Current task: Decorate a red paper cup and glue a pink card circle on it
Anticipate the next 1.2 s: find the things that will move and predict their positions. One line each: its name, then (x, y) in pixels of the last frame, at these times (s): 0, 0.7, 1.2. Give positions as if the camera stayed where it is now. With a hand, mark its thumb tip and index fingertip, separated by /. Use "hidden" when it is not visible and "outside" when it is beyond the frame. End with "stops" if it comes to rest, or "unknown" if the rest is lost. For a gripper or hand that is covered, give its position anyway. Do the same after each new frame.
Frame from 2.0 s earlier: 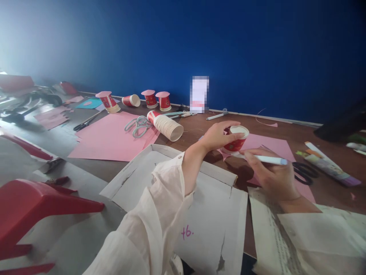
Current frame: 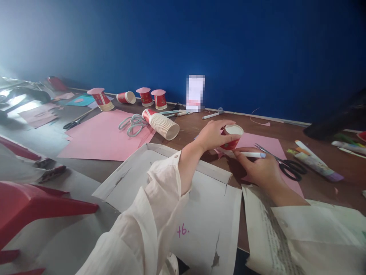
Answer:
white marker with light blue end: (249, 154) (258, 152) (260, 151)
right hand: (235, 151)/(234, 151) (243, 148)/(242, 151) (245, 149)/(244, 151)

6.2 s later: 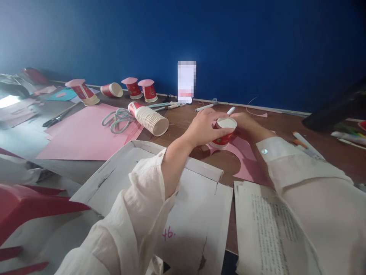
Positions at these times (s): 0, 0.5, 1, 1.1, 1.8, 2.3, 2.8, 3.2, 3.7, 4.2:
red paper cup: (224, 131) (224, 131) (224, 131) (224, 131) (226, 129) (227, 128) (226, 129) (226, 130) (224, 131) (209, 108)
white marker with light blue end: (230, 112) (222, 111) (215, 110) (225, 105) (221, 156) (217, 149) (230, 158) (257, 155) (275, 148) (284, 149)
left hand: (231, 130)/(229, 118) (231, 131)/(230, 118) (231, 130)/(230, 118) (231, 130)/(230, 118) (231, 130)/(228, 116) (232, 130)/(230, 117) (232, 130)/(230, 117) (232, 130)/(229, 117) (231, 130)/(227, 118) (211, 104)/(200, 92)

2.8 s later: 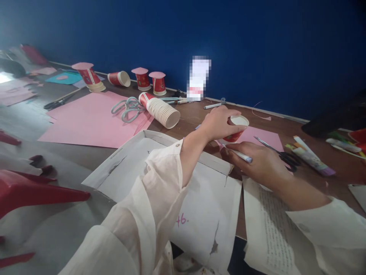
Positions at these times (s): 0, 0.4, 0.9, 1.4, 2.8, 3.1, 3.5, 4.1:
red paper cup: (236, 128) (236, 128) (234, 128) (223, 105) (200, 108) stops
white marker with light blue end: (239, 154) (270, 151) (284, 146) (294, 147) (280, 147) (279, 147) (280, 146) (277, 147)
left hand: (244, 128)/(241, 115) (244, 128)/(241, 115) (243, 128)/(238, 116) (228, 101)/(217, 88) (208, 105)/(197, 95) (206, 102)/(198, 94) (199, 119)/(195, 119) (198, 131)/(196, 129)
right hand: (230, 153)/(225, 148) (257, 147)/(249, 142) (276, 140)/(270, 135) (284, 139)/(275, 132) (270, 143)/(266, 134) (269, 143)/(264, 135) (270, 141)/(266, 134) (268, 142)/(263, 135)

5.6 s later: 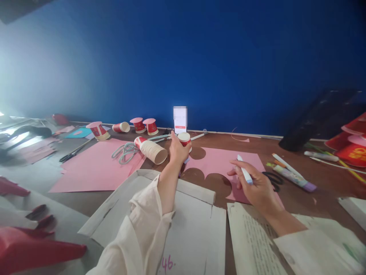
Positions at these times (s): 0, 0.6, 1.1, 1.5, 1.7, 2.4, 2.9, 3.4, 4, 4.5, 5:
red paper cup: (185, 142) (227, 152) (254, 150) (251, 150) (246, 147) (249, 153) (245, 147) (236, 148) (250, 154) (252, 159) (251, 156)
white marker with light blue end: (244, 169) (259, 165) (273, 168) (266, 168) (264, 168) (267, 170) (263, 169) (259, 164) (254, 168) (263, 166) (272, 165)
left hand: (190, 142)/(172, 130) (235, 152)/(212, 135) (227, 153)/(224, 157) (238, 161)/(237, 159) (234, 156)/(233, 159) (240, 159)/(242, 162) (245, 161)/(244, 163) (235, 164)/(238, 169) (236, 170)/(241, 172) (231, 153)/(233, 165) (232, 161)/(233, 164)
right hand: (236, 168)/(230, 162) (245, 161)/(246, 157) (257, 160)/(261, 159) (250, 162)/(257, 163) (248, 161)/(251, 160) (248, 162)/(254, 164) (247, 161)/(248, 159) (246, 160)/(252, 156) (257, 157)/(254, 158) (260, 158)/(258, 158) (258, 157)/(257, 157)

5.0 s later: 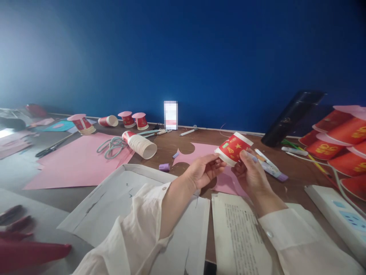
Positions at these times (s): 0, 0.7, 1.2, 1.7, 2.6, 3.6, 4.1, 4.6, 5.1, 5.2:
red paper cup: (234, 150) (213, 143) (216, 143) (217, 144) (215, 144) (216, 145) (212, 143) stops
white marker with light blue end: (252, 157) (243, 159) (234, 166) (234, 166) (234, 165) (235, 167) (233, 167) (238, 165) (235, 167) (234, 167)
left hand: (218, 155)/(218, 158) (210, 153)/(213, 152) (214, 155)/(217, 153) (216, 157)/(219, 156) (215, 156)/(218, 154) (211, 153)/(211, 152) (212, 154)/(213, 152) (209, 153)/(211, 153) (210, 153)/(213, 152) (211, 153)/(214, 152)
right hand: (240, 151)/(240, 151) (235, 159)/(235, 147) (225, 163)/(221, 152) (225, 163)/(219, 154) (224, 163)/(221, 153) (224, 163)/(221, 155) (223, 164)/(220, 156) (227, 161)/(225, 153) (226, 163)/(222, 154) (225, 163)/(221, 154)

